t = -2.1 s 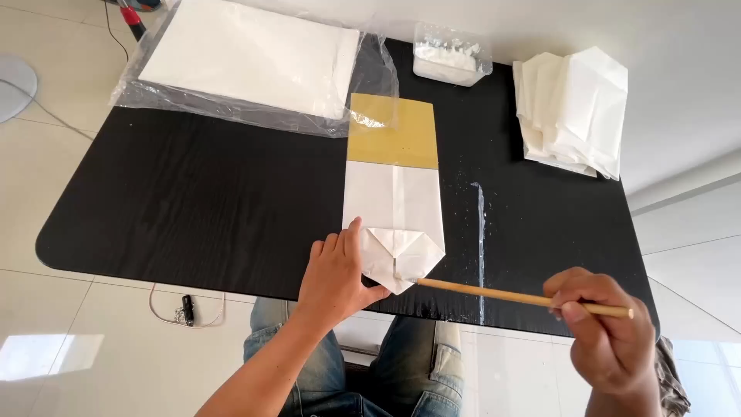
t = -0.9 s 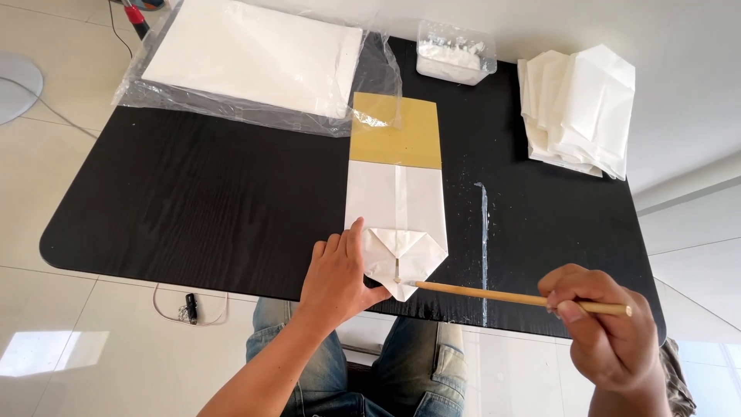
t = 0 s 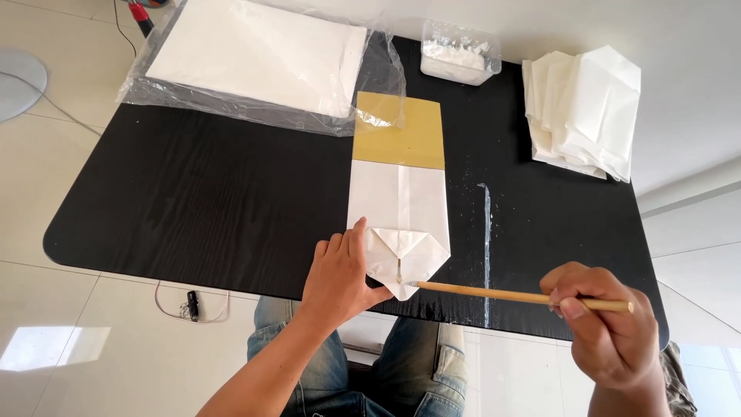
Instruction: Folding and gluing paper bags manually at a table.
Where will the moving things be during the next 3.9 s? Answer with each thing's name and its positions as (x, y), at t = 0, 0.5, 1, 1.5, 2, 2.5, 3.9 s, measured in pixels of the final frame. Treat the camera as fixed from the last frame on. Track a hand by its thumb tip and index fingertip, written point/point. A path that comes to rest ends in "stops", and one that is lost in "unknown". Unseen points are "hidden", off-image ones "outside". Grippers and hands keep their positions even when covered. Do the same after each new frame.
wooden glue brush: (520, 297) (555, 337) (539, 333) (588, 254) (566, 83) (517, 78) (517, 78)
yellow cardboard folding template: (399, 144) (399, 144) (401, 144) (398, 143) (396, 138) (399, 132) (389, 219)
folded white paper bag: (399, 225) (400, 225) (402, 224) (397, 219) (393, 212) (387, 207) (362, 293)
left hand: (394, 289)/(358, 219) (392, 291)/(358, 219) (391, 290)/(358, 219) (400, 266)/(353, 202) (388, 252)/(372, 220) (380, 251)/(378, 253) (379, 385)/(365, 318)
right hand: (564, 302)/(559, 307) (623, 350)/(610, 357) (598, 346)/(585, 351) (717, 280)/(701, 272) (624, 97)/(619, 99) (549, 87)/(534, 99) (431, 241)/(435, 232)

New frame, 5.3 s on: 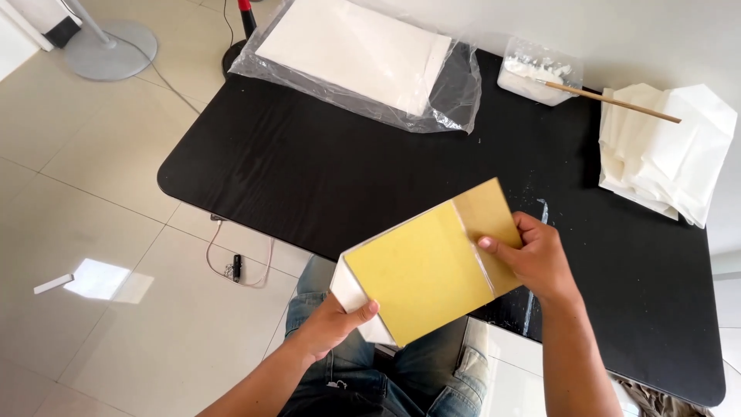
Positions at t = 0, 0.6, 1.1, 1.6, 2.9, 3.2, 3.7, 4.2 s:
yellow cardboard folding template: (431, 264) (448, 264) (451, 248) (467, 219) (487, 215) (487, 215) (487, 215) (430, 193)
folded white paper bag: (350, 290) (385, 324) (384, 303) (395, 296) (301, 296) (430, 355) (578, 345) (688, 201)
left hand: (375, 307)/(370, 282) (390, 326)/(393, 322) (387, 316)/(383, 324) (379, 324)/(377, 329) (261, 306)/(260, 309) (399, 312)/(363, 324) (489, 311)/(501, 290) (377, 198)/(405, 172)
right hand: (482, 243)/(493, 229) (481, 211)/(501, 215) (486, 194)/(514, 215) (495, 162)/(528, 181) (420, 198)/(428, 159) (474, 324)/(470, 297) (646, 309)/(640, 305) outside

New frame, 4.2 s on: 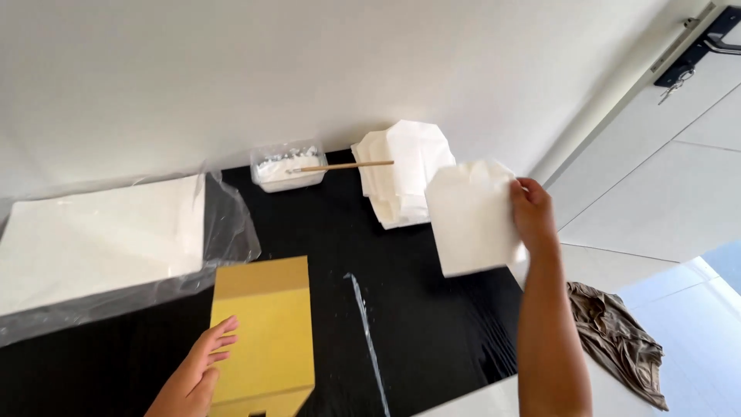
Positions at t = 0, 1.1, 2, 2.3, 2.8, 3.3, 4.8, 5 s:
yellow cardboard folding template: (264, 338) (275, 310) (287, 321) (289, 324) (293, 346) (282, 360) (308, 308) (308, 308)
folded white paper bag: (475, 218) (424, 178) (424, 172) (425, 165) stops
left hand: (216, 373)/(236, 325) (274, 351)/(270, 328) (274, 360)/(244, 318) (279, 363)/(244, 325) (284, 394)/(241, 359) (262, 366)/(222, 321) (188, 277)/(160, 257) unknown
right hand: (514, 187)/(511, 186) (396, 157)/(419, 142) (427, 161)/(462, 163) (444, 163)/(475, 157) (322, 390)/(351, 344) (298, 358)/(337, 297) (232, 226)/(243, 221) (232, 220)/(241, 219)

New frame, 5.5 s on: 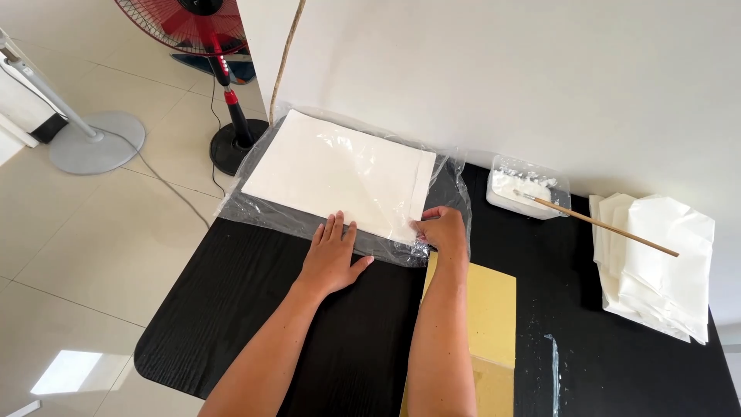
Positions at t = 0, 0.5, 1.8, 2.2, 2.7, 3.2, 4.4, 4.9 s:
white paper sheet: (340, 177) (343, 179) (350, 179) (367, 181) (391, 189) (388, 190) (468, 198) (569, 338)
left hand: (371, 257)/(352, 225) (370, 257)/(352, 225) (371, 258)/(354, 227) (370, 259)/(354, 228) (372, 260)/(354, 229) (371, 261)/(355, 230) (370, 257)/(357, 228) outside/(492, 307)
right hand: (415, 225)/(425, 219) (420, 226)/(426, 222) (422, 221)/(425, 222) (435, 216)/(438, 217) (483, 191)/(481, 194) (467, 208)/(466, 213) (583, 206)/(579, 202) (709, 338)/(731, 341)

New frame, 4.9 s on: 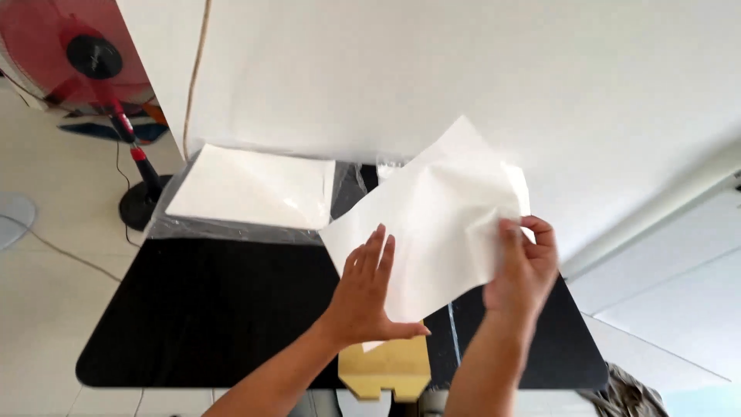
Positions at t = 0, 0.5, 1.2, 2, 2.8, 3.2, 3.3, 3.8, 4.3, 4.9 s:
yellow cardboard folding template: (386, 365) (386, 365) (403, 293) (383, 289) (379, 282) stops
white paper sheet: (425, 232) (362, 335) (255, 352) (334, 349) (327, 342) (328, 340) (327, 338) (324, 341) (324, 350) (332, 369)
left hand: (424, 329)/(391, 237) (305, 366)/(314, 351) outside/(248, 396) (341, 402)/(324, 365) (325, 394)/(311, 363) (328, 392)/(312, 363) (327, 390)/(312, 362) (271, 375)/(255, 399) (268, 345)/(259, 355) (319, 283)/(317, 290)
right hand: (511, 222)/(523, 222) (431, 361)/(457, 320) (442, 380)/(434, 360) (397, 393)/(390, 370) (390, 385)/(385, 366) (389, 383)/(386, 364) (391, 382)/(386, 365) (378, 355)/(386, 330) (357, 334)/(372, 300) (358, 338)/(371, 303)

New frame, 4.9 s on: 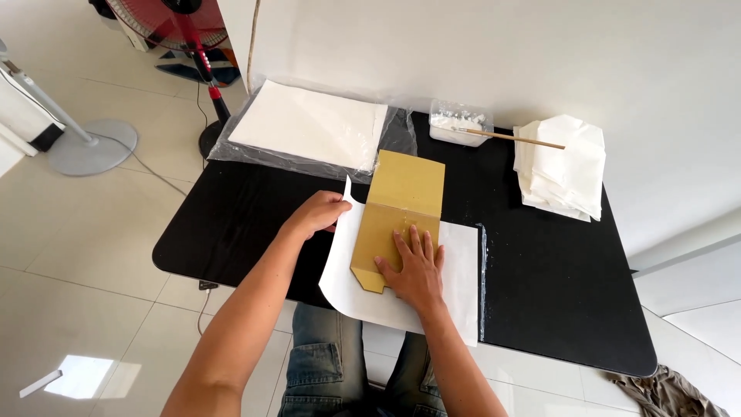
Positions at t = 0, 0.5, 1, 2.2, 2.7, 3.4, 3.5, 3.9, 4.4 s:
white paper sheet: (353, 284) (347, 265) (363, 288) (387, 277) (390, 263) (389, 273) (389, 274) (389, 277) (389, 281)
left hand: (349, 207)/(346, 215) (339, 207)/(332, 218) (367, 208)/(362, 220) (394, 261)/(394, 235) (362, 334)/(380, 294) (393, 252)/(399, 225) (403, 255)/(406, 226) (401, 268)/(410, 227) (398, 273)/(411, 231)
right hand: (379, 258)/(395, 233) (378, 261)/(398, 234) (381, 262)/(399, 233) (401, 254)/(406, 234) (406, 253)/(406, 236) (405, 255)/(408, 236) (405, 255)/(408, 235) (417, 251)/(415, 231) (418, 254)/(412, 230)

